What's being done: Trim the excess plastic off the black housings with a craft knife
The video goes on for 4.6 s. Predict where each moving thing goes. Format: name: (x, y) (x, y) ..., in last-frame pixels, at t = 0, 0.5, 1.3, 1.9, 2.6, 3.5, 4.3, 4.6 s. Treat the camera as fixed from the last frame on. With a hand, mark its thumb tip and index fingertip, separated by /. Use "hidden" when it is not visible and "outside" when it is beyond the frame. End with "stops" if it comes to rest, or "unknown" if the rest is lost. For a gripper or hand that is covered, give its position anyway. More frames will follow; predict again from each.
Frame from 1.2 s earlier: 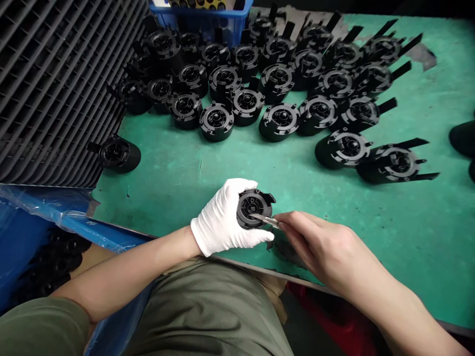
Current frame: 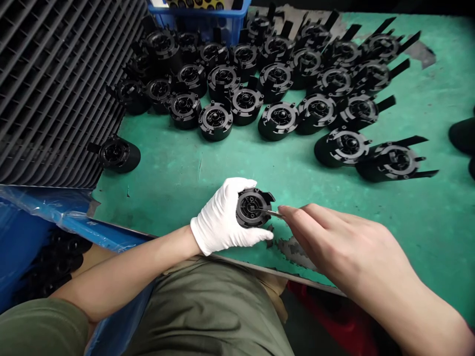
black cylindrical plastic housing: (253, 208) (253, 208) (254, 209) (254, 208) (254, 208) (254, 209) (261, 202) (265, 202)
metal craft knife: (276, 214) (278, 209) (277, 215) (280, 213) (278, 219) (282, 213) (291, 208) (290, 206)
left hand: (273, 241)/(252, 182) (273, 241)/(252, 183) (275, 240)/(254, 184) (274, 241)/(253, 184) (278, 241)/(260, 195) (267, 246)/(257, 212) (266, 222)/(272, 170) (264, 220)/(280, 168)
right hand: (307, 223)/(288, 217) (315, 220)/(290, 212) (317, 230)/(290, 216) (317, 225)/(300, 221) (319, 229)/(291, 220) (316, 226)/(297, 216) (334, 223)/(303, 208) (339, 221)/(297, 200)

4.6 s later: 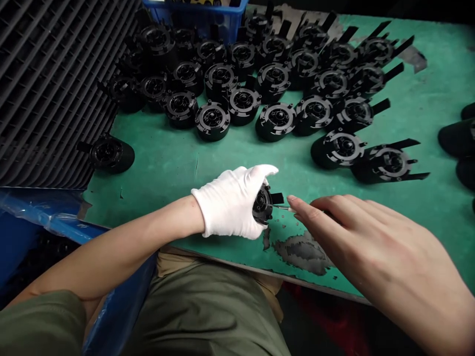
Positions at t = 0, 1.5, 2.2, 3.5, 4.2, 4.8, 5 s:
black cylindrical plastic housing: (261, 204) (263, 208) (248, 208) (256, 213) stops
metal craft knife: (286, 208) (289, 213) (274, 217) (279, 214) stops
left hand: (261, 221)/(277, 170) (263, 224)/(278, 166) (254, 229)/(258, 184) (269, 242)/(265, 187) stops
right hand: (335, 224)/(294, 202) (313, 222)/(310, 221) (276, 221)/(290, 236) (291, 223)/(287, 211) (307, 230)/(286, 214) (308, 233)/(287, 216) (308, 234)/(289, 215)

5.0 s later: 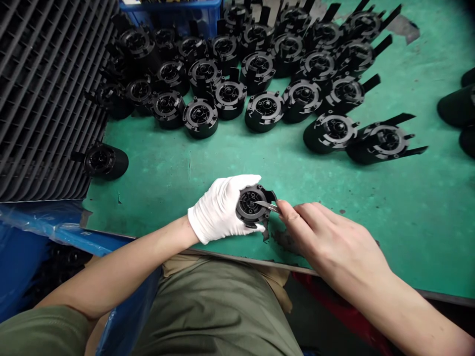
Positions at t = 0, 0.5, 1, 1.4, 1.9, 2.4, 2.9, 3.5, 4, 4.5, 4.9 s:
metal craft knife: (275, 208) (279, 210) (279, 212) (276, 209) (274, 206) (295, 209) (276, 195) (271, 196) (272, 200) stops
left hand: (267, 234)/(258, 177) (269, 234)/(260, 176) (271, 239)/(261, 179) (271, 235)/(262, 183) (270, 235)/(261, 182) (249, 220)/(266, 173) (256, 232)/(273, 170) (256, 230)/(272, 176) stops
right hand: (305, 221)/(284, 204) (295, 219)/(284, 206) (284, 217)/(283, 204) (287, 215)/(282, 203) (293, 210)/(281, 203) (302, 211)/(291, 200) (286, 196)/(279, 193) (300, 194)/(279, 201) (298, 200)/(283, 205) (291, 201)/(289, 205) (297, 204)/(282, 202)

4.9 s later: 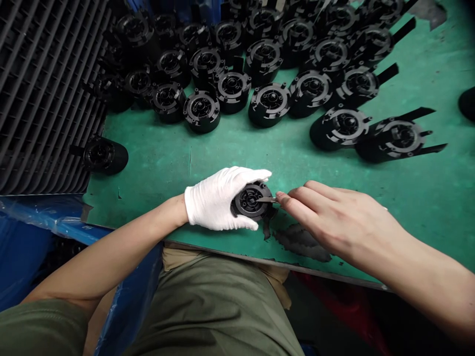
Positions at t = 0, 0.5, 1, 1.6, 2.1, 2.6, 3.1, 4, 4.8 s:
black cylindrical plastic housing: (252, 200) (251, 193) (254, 199) (255, 199) (256, 200) (262, 204) stops
metal craft knife: (275, 200) (291, 204) (276, 198) (277, 205) (277, 208) (288, 213) (291, 203) (290, 203) (289, 210)
left hand: (257, 231)/(274, 176) (267, 236)/(251, 173) (264, 230)/(260, 179) (266, 220)/(261, 185) (271, 223)/(262, 187) (262, 241)/(246, 224) (260, 233)/(285, 186) (270, 234)/(278, 190) (272, 235)/(277, 198)
right hand: (301, 203)/(285, 201) (299, 214)/(299, 208) (290, 204)/(285, 201) (294, 216)/(286, 216) (288, 219)/(287, 217) (296, 227)/(293, 221) (303, 214)/(298, 206) (300, 213)/(300, 208) (311, 223)/(300, 210)

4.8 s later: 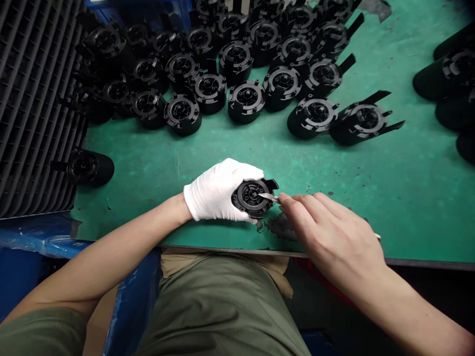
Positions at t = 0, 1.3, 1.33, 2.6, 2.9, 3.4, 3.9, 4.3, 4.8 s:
black cylindrical plastic housing: (253, 196) (259, 210) (259, 210) (260, 210) (260, 211) (260, 210) (259, 208) (263, 214) (263, 213)
metal craft knife: (275, 199) (280, 206) (280, 207) (283, 210) (282, 210) (282, 212) (300, 212) (296, 240) (289, 223)
left hand: (263, 224)/(264, 189) (256, 249)/(272, 186) (255, 245)/(274, 187) (259, 232)/(273, 189) (258, 233)/(273, 189) (260, 232)/(273, 190) (279, 249)/(256, 195) (271, 242)/(249, 205) (275, 242)/(253, 202)
right hand: (297, 208)/(285, 197) (295, 209)/(287, 204) (295, 211)/(286, 204) (297, 216)/(289, 210) (303, 218)/(287, 209) (304, 218)/(287, 212) (311, 222)/(307, 215) (299, 239)/(291, 223) (301, 232)/(294, 223)

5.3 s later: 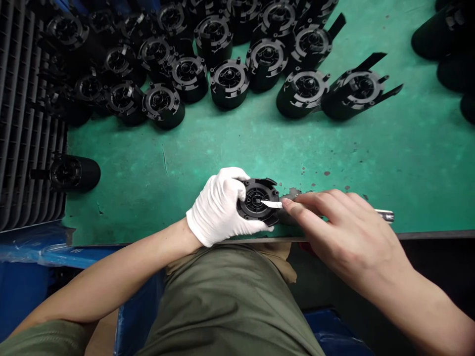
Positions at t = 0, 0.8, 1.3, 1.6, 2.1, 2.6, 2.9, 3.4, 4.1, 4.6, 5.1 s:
metal craft knife: (280, 205) (278, 197) (278, 198) (278, 196) (290, 199) (283, 206) (282, 203) (282, 202) (282, 202) (280, 201) (283, 204)
left hand: (272, 229)/(247, 193) (270, 226)/(246, 195) (272, 226)/(248, 193) (272, 227)/(247, 193) (260, 228)/(262, 185) (265, 238)/(268, 174) (268, 230)/(268, 173) stops
right hand: (307, 212)/(287, 207) (309, 197)/(286, 202) (303, 197)/(287, 199) (302, 191)/(287, 198) (316, 194)/(292, 192) (293, 217)/(289, 205) (292, 212)/(289, 204) (293, 215)/(289, 206) (305, 214)/(291, 204) (315, 213)/(292, 200) (301, 210)/(291, 202)

